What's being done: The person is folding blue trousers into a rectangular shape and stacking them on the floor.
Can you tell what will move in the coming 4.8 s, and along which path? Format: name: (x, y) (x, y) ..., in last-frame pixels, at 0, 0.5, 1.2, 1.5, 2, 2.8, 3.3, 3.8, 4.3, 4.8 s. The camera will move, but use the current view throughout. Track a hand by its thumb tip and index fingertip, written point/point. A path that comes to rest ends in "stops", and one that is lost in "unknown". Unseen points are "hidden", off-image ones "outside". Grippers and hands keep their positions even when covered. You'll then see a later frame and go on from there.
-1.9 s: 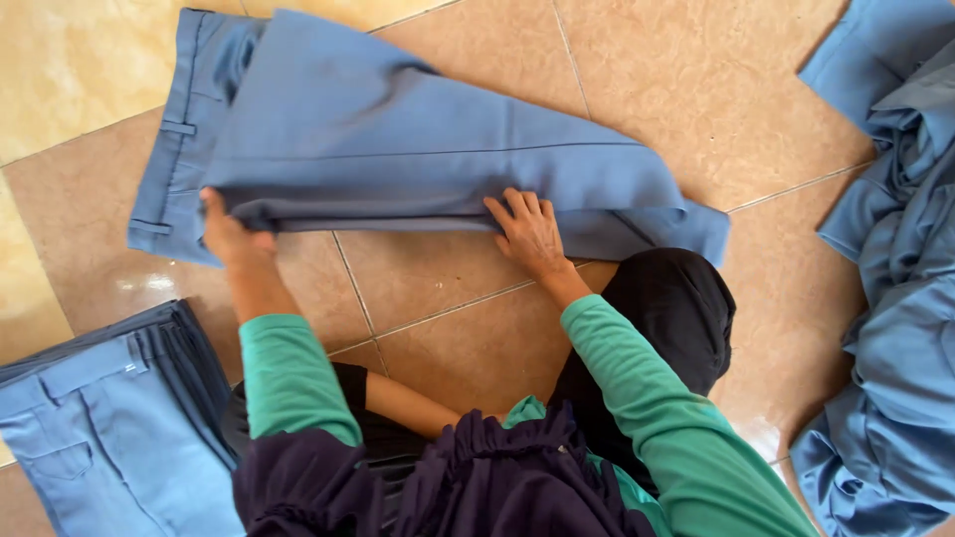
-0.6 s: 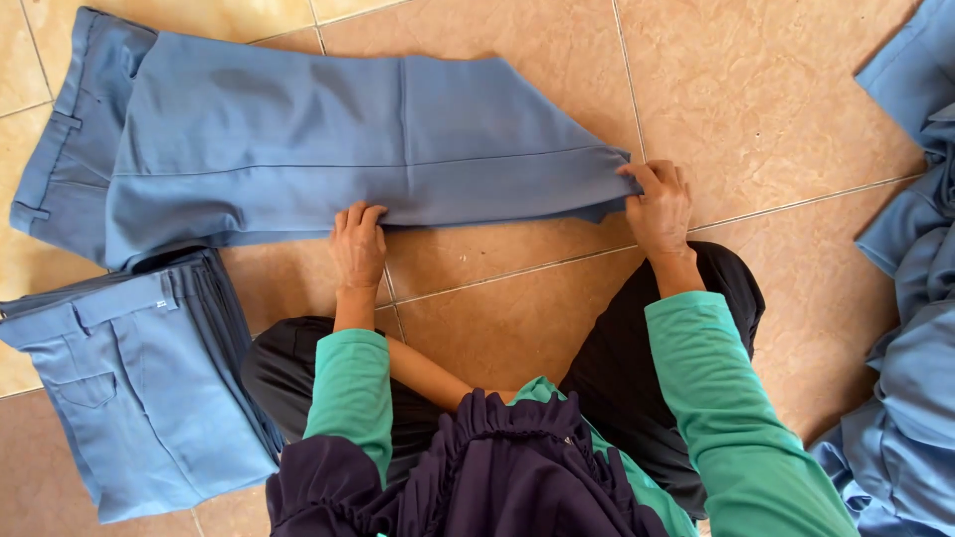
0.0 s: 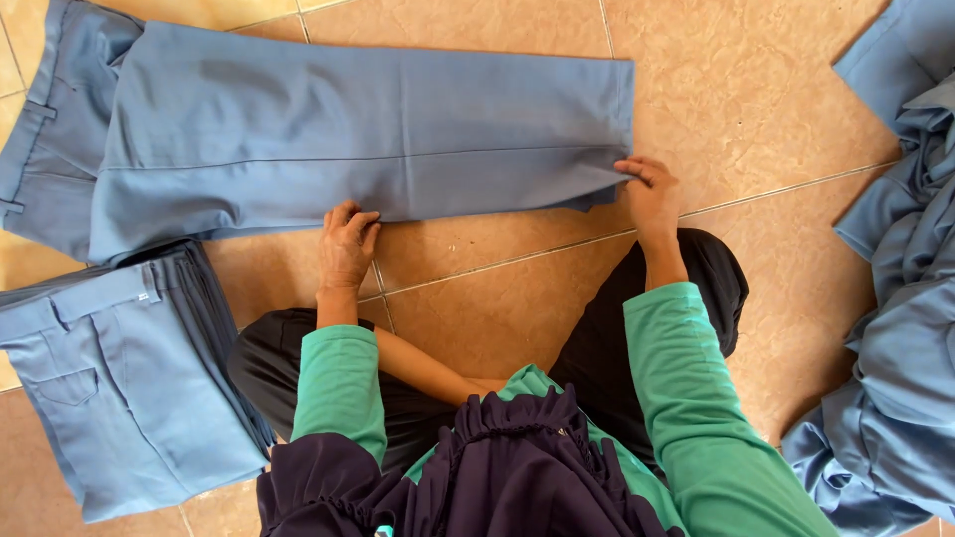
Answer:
blue trousers: (313, 137) (287, 140) (315, 161) (322, 161) (339, 170) (324, 179) (334, 179) (340, 175) (350, 187) (409, 215)
left hand: (379, 226)/(376, 218) (351, 202)/(350, 198) (421, 240)/(415, 233) (421, 241)/(414, 239) (432, 222)/(428, 215) (401, 104)/(397, 74) (445, 122)/(438, 92) (464, 131)/(445, 91) (472, 190)/(461, 159) (546, 310)/(551, 266)
right hand: (632, 184)/(617, 165) (583, 108)/(601, 101) (656, 151)/(671, 143) (648, 136)/(679, 88) (677, 158)/(692, 148) (668, 163)/(687, 152) (695, 157)/(704, 147) (689, 173)/(693, 160) (735, 197)/(738, 167) (841, 235)/(844, 184)

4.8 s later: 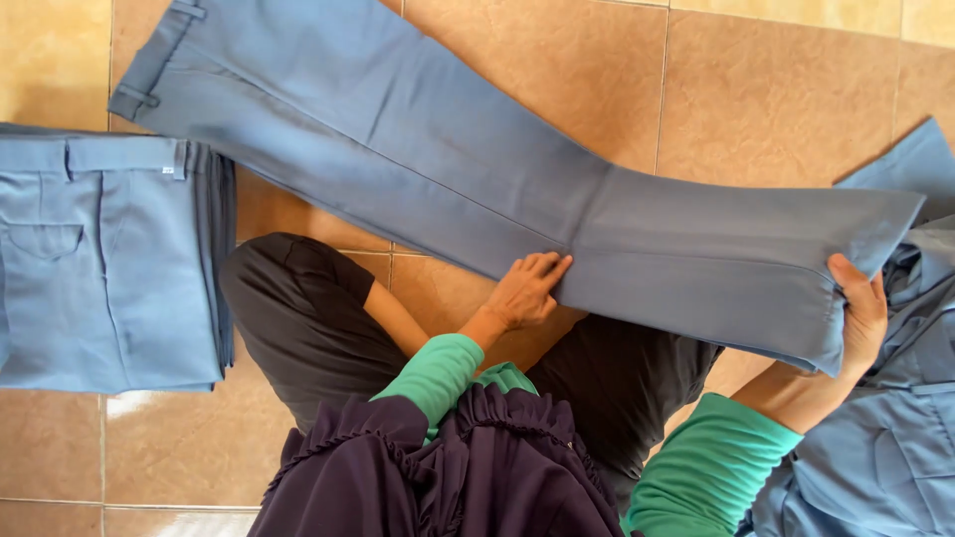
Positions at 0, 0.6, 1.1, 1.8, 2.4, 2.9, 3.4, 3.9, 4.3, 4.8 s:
blue trousers: (463, 164) (383, 148) (385, 134) (409, 139) (416, 142) (525, 155) (463, 139) (475, 148) (462, 201) (429, 171)
left hand: (549, 295)/(567, 256) (554, 299)/(545, 277) (528, 291)/(518, 310) (413, 183)/(404, 182) (417, 184)/(418, 185) (530, 271)/(536, 227) (542, 268)/(529, 275) (381, 186)/(344, 172) (379, 242)/(368, 227) (524, 72)/(504, 29)
right hand: (840, 269)/(847, 233) (515, 89)/(542, 71) (567, 185)/(583, 168) (584, 215)/(622, 207) (607, 237)/(642, 229) (719, 138)/(726, 120) (452, 153)/(466, 130) (454, 288)/(471, 232) (484, 301)/(485, 251) (541, 269)/(534, 262)

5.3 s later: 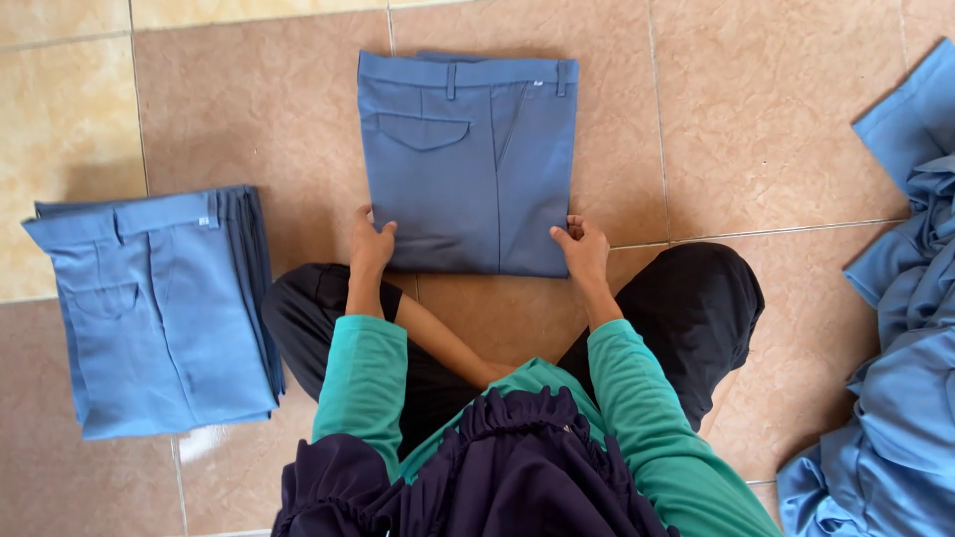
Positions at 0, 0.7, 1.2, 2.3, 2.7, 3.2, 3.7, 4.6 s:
blue trousers: (469, 164) (491, 178) (496, 161) (490, 145) (490, 145) (490, 145) (500, 172) (407, 188)
left hand: (390, 222)/(365, 207) (409, 147)/(383, 142) (400, 101)/(386, 91) (434, 174)/(418, 144) (532, 226)/(521, 191) (434, 200)/(412, 177) (449, 222)/(402, 212) (329, 173)/(305, 173)
right hand: (549, 231)/(563, 221) (576, 133)/(592, 137) (596, 94)/(602, 99) (554, 192)/(578, 163) (551, 195)/(575, 166) (553, 189)/(574, 162) (552, 189)/(564, 164) (452, 154)/(473, 123)

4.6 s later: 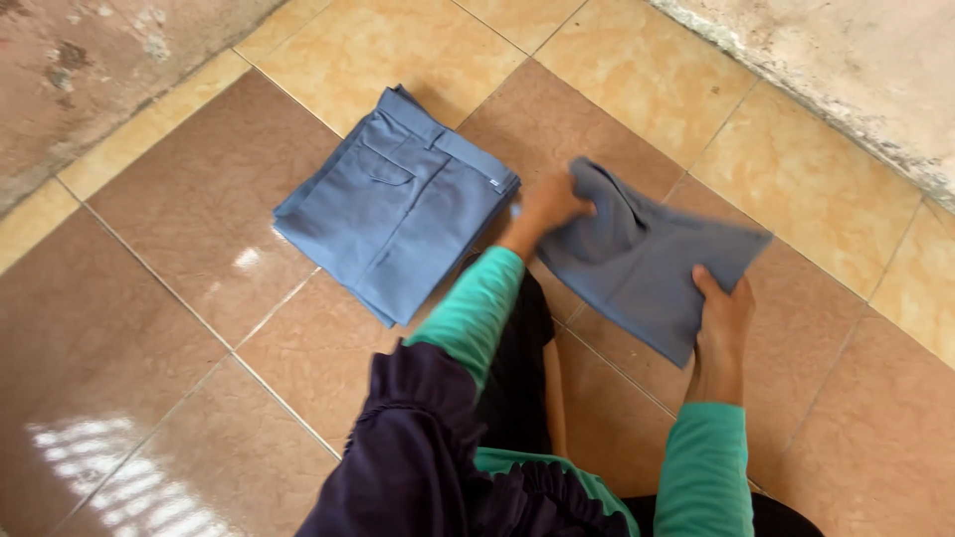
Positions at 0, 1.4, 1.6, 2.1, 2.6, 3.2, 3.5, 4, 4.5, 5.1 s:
blue trousers: (649, 261) (887, 302) stops
blue trousers: outside outside outside outside outside outside outside outside outside (828, 498)
left hand: (592, 209)/(570, 195) (536, 164)/(529, 129) (540, 162)/(529, 132) (759, 400)/(773, 402) outside outside/(802, 501) (780, 518)/(806, 509) (797, 490)/(777, 465) (739, 306)/(719, 317) (641, 221)/(626, 206)
right hand: (695, 268)/(722, 263) (463, 270)/(460, 264) (553, 290)/(544, 269) outside outside outside outside outside (742, 391)/(770, 383) (672, 370)/(693, 352)

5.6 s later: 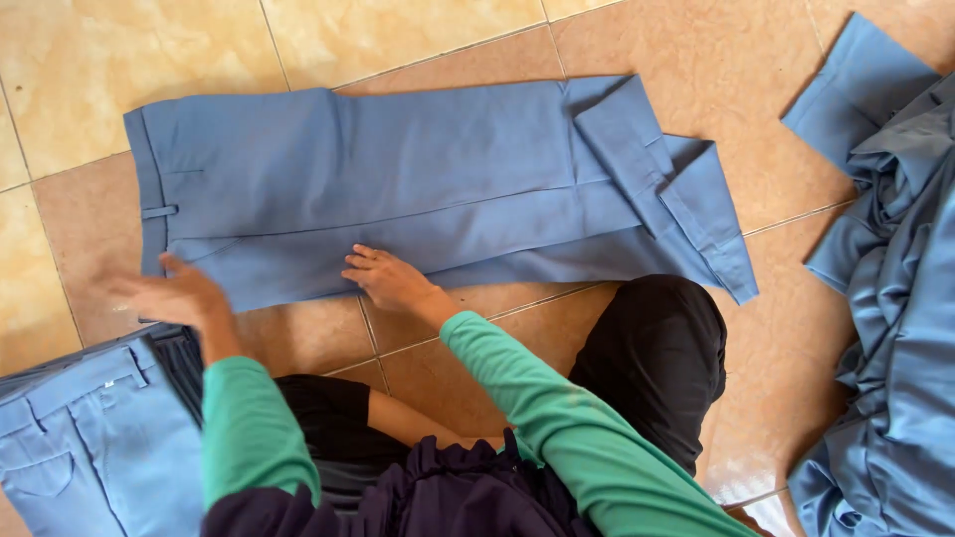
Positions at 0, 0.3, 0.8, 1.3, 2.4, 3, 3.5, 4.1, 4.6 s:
blue trousers: (433, 194) (421, 176) (477, 164) (487, 161) (493, 185) (489, 183) (512, 173) (393, 187) (405, 184)
left hand: (174, 258)/(124, 252) (440, 233)/(444, 219) (487, 239)/(485, 217) (488, 231)/(504, 207) (596, 249)/(610, 238) (602, 255)/(602, 223) (598, 262)/(606, 227) (604, 262)/(603, 255) (465, 231)/(446, 202)
right hand: (368, 280)/(350, 266) (570, 189)/(558, 179) (781, 167)/(790, 168) (627, 150)/(652, 126) (791, 182)/(815, 154) (793, 182)/(812, 170) (905, 107)/(886, 89) (433, 185)/(457, 141) (623, 184)/(648, 159)

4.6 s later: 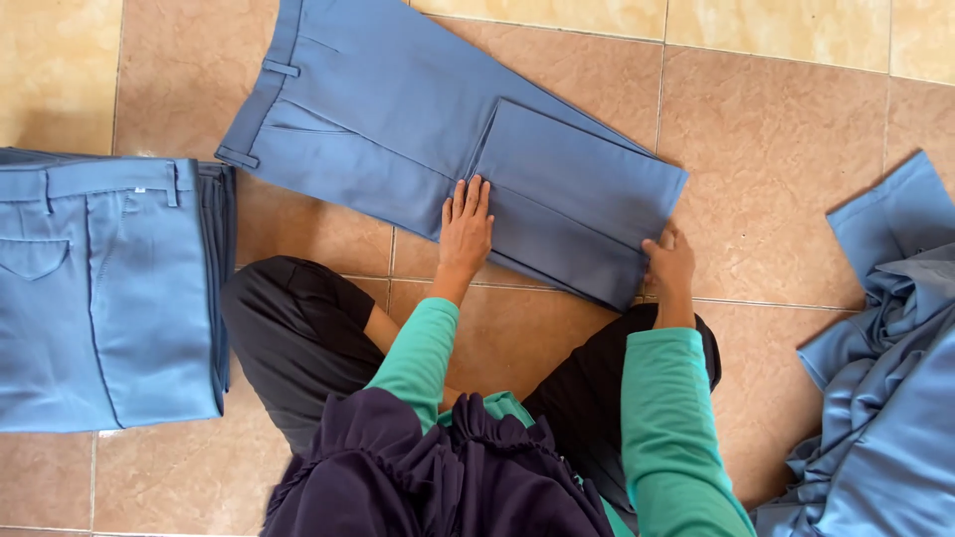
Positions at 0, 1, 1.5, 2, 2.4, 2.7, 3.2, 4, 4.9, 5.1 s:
blue trousers: (455, 149) (485, 192) (448, 186) (483, 194) (490, 216) (480, 250) (504, 226) (523, 207) stops
left hand: (493, 218)/(489, 183) (519, 302)/(530, 280) (473, 271)/(467, 271) (376, 216)/(355, 206) (399, 249)/(376, 239) (413, 289)/(415, 292) (568, 194)/(523, 150) (507, 284)/(492, 248) (484, 258)/(466, 226) (481, 256)/(465, 223)
right hand: (644, 238)/(673, 226) (588, 142)/(612, 131) (465, 228)/(472, 213) (472, 318)/(479, 282) (495, 331)/(512, 285) (533, 329)/(533, 293) (566, 326)/(578, 297) (545, 284)/(566, 256) (627, 144)/(640, 139) (614, 123)/(628, 129)

